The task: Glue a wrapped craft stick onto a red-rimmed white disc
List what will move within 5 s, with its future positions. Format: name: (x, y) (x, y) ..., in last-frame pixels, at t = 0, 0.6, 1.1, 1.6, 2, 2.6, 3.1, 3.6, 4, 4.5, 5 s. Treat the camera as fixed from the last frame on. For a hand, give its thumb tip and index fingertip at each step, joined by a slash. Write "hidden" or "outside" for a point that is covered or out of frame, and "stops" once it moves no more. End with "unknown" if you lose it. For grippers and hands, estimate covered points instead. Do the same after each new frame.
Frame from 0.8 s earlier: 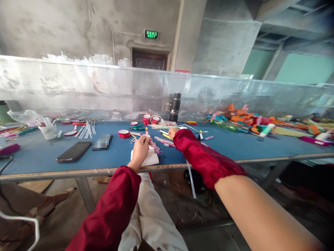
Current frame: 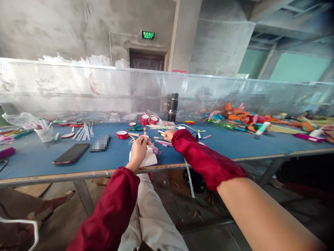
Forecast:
wrapped craft stick with yellow tip: (145, 132) (146, 133) (149, 133) (153, 135) (150, 134) (148, 134) stops
light blue marker pen: hidden (162, 131) (162, 133) (158, 132) (157, 132) (155, 134) (154, 133) (164, 128) (180, 112) (169, 132) (164, 140)
left hand: (147, 137)/(150, 141) (147, 136)/(150, 140) (151, 138)/(153, 140) (157, 140)/(157, 143) (155, 138)/(155, 142) (152, 136)/(152, 141) (150, 135)/(151, 138) stops
right hand: (162, 139)/(164, 137) (164, 135)/(162, 135) (163, 139)/(162, 138) (157, 125)/(156, 130) (159, 118)/(160, 126) (152, 139)/(155, 133) (154, 136)/(156, 130) (159, 131)/(164, 126) (180, 111)/(179, 112) (163, 126)/(163, 129) (161, 134)/(159, 138)

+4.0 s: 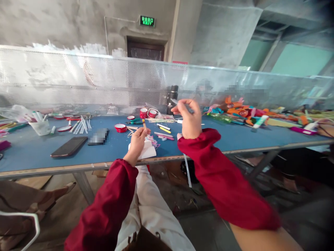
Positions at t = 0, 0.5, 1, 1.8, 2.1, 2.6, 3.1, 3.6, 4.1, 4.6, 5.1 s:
light blue marker pen: (180, 105) (168, 125) (163, 133) (158, 138) stops
left hand: (147, 129)/(150, 132) (147, 129)/(150, 132) (147, 130)/(150, 134) (151, 133)/(150, 139) stops
right hand: (180, 103)/(179, 104) (163, 119)/(162, 122) (160, 127)/(159, 131) (154, 132)/(155, 134) stops

